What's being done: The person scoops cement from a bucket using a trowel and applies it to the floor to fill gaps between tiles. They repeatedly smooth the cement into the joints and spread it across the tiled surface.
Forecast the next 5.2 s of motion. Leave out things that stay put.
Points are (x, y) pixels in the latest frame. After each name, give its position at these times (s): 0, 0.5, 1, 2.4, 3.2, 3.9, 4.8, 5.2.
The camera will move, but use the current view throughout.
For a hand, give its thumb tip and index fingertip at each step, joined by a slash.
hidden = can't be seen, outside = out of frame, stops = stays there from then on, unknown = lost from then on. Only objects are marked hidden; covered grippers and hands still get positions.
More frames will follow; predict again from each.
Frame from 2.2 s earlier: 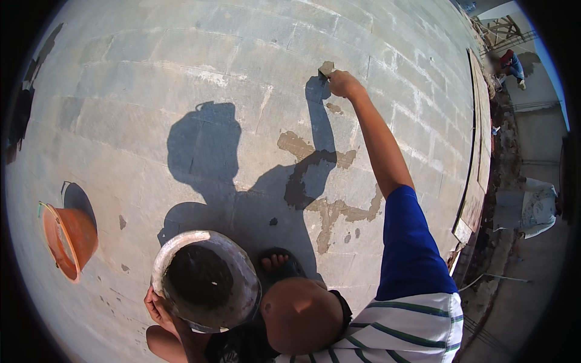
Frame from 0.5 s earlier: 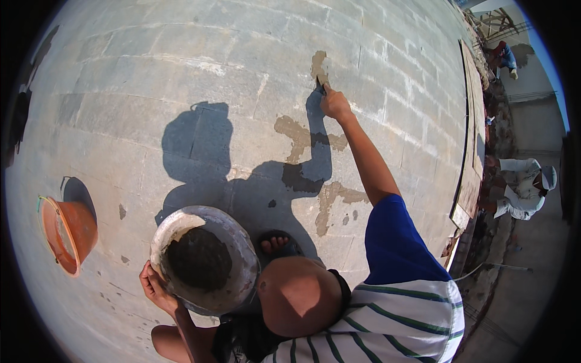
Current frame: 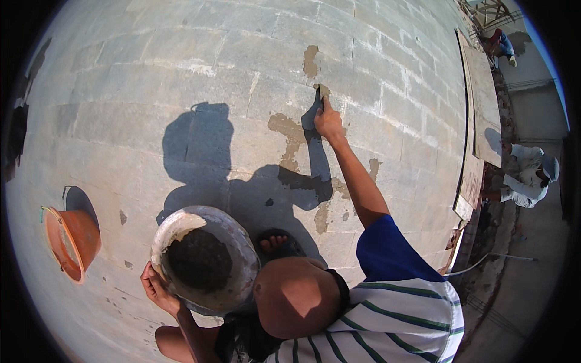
narrow trowel with green-black handle: (324, 96) (319, 87) (332, 97) (311, 105) (313, 102) (315, 99) (223, 255) (243, 253)
grey-white cement bucket: (204, 260) (205, 261) (204, 261) (206, 260) (214, 247) (199, 258) stops
left hand: (148, 272)/(151, 265) (148, 274)/(150, 268) (147, 274)/(150, 267) (148, 273)/(150, 265) (166, 234)/(165, 230) (140, 264)/(143, 258) (156, 251)/(156, 245) (156, 251)/(156, 245)
right hand: (320, 110)/(327, 100) (315, 94)/(320, 82) (333, 113)/(333, 96) (311, 120)/(313, 107) (238, 261)/(227, 258) (317, 108)/(318, 93) (235, 256)/(225, 254) (251, 248)/(242, 251)

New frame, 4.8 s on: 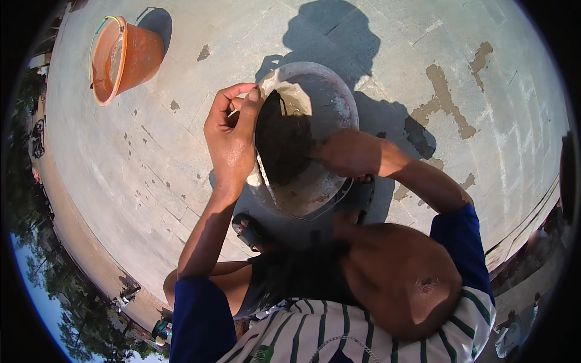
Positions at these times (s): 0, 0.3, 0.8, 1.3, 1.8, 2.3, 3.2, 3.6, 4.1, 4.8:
narrow trowel with green-black handle: (311, 152) (336, 165) (469, 105) (473, 94) (477, 75) (484, 91) (471, 79) (471, 61) (488, 95) (476, 84)
grey-white cement bucket: (303, 139) (305, 140) (296, 141) (287, 142) stops
left hand: (252, 94)/(253, 88) (253, 94)/(254, 88) (224, 101)/(226, 98) (213, 104)/(216, 101) (210, 105)/(214, 101) (206, 105)/(209, 102) (204, 107)/(209, 104) (208, 104)/(213, 101) stops
right hand: (326, 162)/(312, 153) (351, 166)/(335, 162) (475, 114)/(469, 100) (473, 107)/(475, 96) (482, 90)/(479, 74) (490, 106)/(485, 90) (475, 98)/(473, 83) (478, 76)/(473, 61) (492, 107)/(488, 93) (480, 101)/(478, 85)

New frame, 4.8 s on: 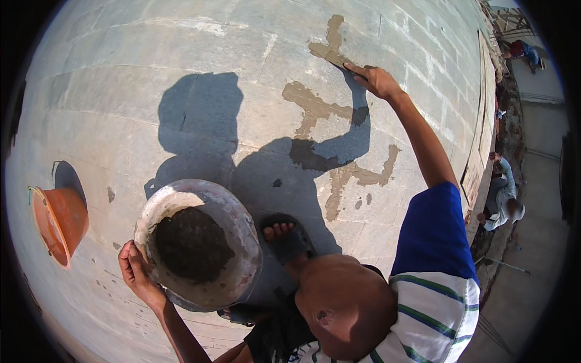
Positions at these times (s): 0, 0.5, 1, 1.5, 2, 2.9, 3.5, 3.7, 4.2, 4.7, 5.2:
narrow trowel with green-black handle: (343, 64) (326, 53) (351, 63) (327, 58) (326, 54) (335, 64) (321, 75) (252, 113) (265, 98) (276, 86) (287, 75)
right hand: (357, 76)/(345, 63) (340, 63)/(327, 53) (360, 76)/(354, 62) (335, 68)/(328, 55) (338, 63)/(326, 50) (344, 76)/(336, 62) (322, 87)/(321, 72) (266, 133)/(252, 117) (234, 266)/(227, 262) (228, 266)/(215, 262) (301, 89)/(289, 73)

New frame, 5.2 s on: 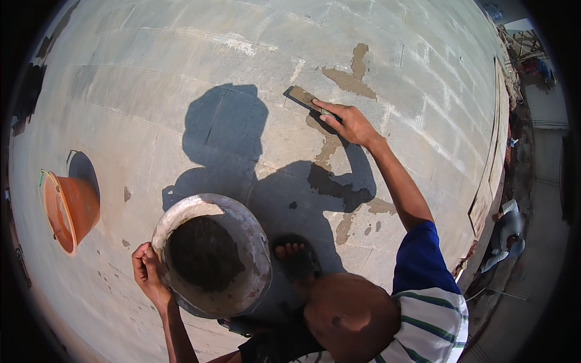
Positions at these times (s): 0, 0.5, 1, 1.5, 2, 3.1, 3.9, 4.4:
narrow trowel with green-black handle: (311, 103) (313, 93) (290, 115) (239, 238) (244, 272) (308, 95) (308, 96) (295, 123)
left hand: (145, 251)/(147, 247) (149, 278)/(151, 273) (153, 288)/(155, 282) (156, 271)/(155, 265) (161, 270)/(159, 266) (152, 278)/(156, 273) stops
right hand: (324, 117)/(314, 101) (326, 103)/(317, 92) (298, 132)/(298, 118) (269, 235)/(244, 229) (256, 269)/(250, 271) (318, 108)/(313, 96) (315, 114)/(312, 95) (298, 132)/(299, 120)

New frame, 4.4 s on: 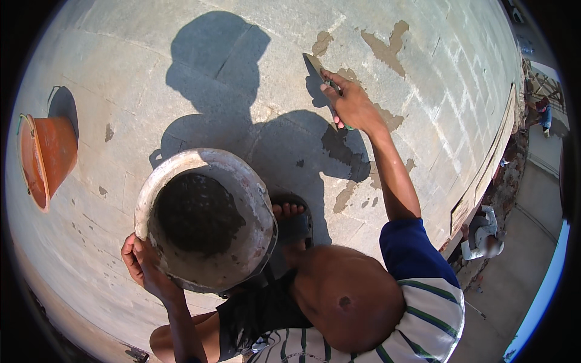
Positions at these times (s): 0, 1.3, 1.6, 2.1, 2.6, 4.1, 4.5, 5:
narrow trowel with green-black handle: (323, 77) (374, 50) (357, 40) (344, 49) (349, 54) (318, 78) (336, 62) (337, 67)
right hand: (326, 87)/(326, 75) (388, 63)/(375, 40) (375, 44)/(353, 32) (363, 61)/(343, 41) (362, 72)/(354, 52) (333, 96)/(327, 76) (344, 81)/(341, 63) (347, 87)/(343, 68)

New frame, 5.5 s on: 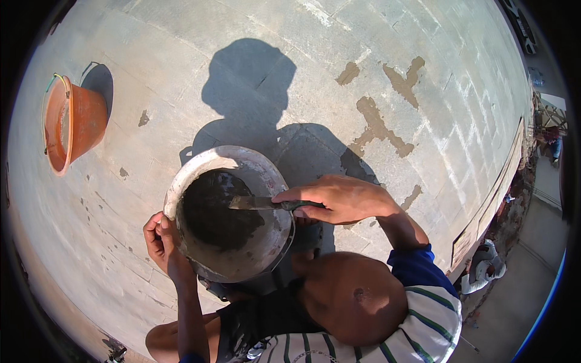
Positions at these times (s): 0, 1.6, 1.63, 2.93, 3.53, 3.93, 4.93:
narrow trowel with green-black handle: (272, 203) (296, 95) (300, 96) (279, 93) (193, 218) (187, 222) (198, 232)
grey-white cement bucket: (229, 214) (164, 205) (164, 205) (163, 215) (158, 237) (156, 233) (158, 231)
left hand: (162, 220)/(164, 215) (112, 205)/(116, 202) (111, 205)/(114, 201) (119, 227)/(123, 223) (126, 235)/(129, 232) (127, 239)/(130, 235) (123, 232)/(126, 229)
right hand: (303, 209)/(279, 192) (306, 113)/(301, 97) (308, 113)/(303, 97) (287, 106)/(288, 90) (200, 222)/(198, 214) (187, 220)/(188, 217) (193, 230)/(199, 228)

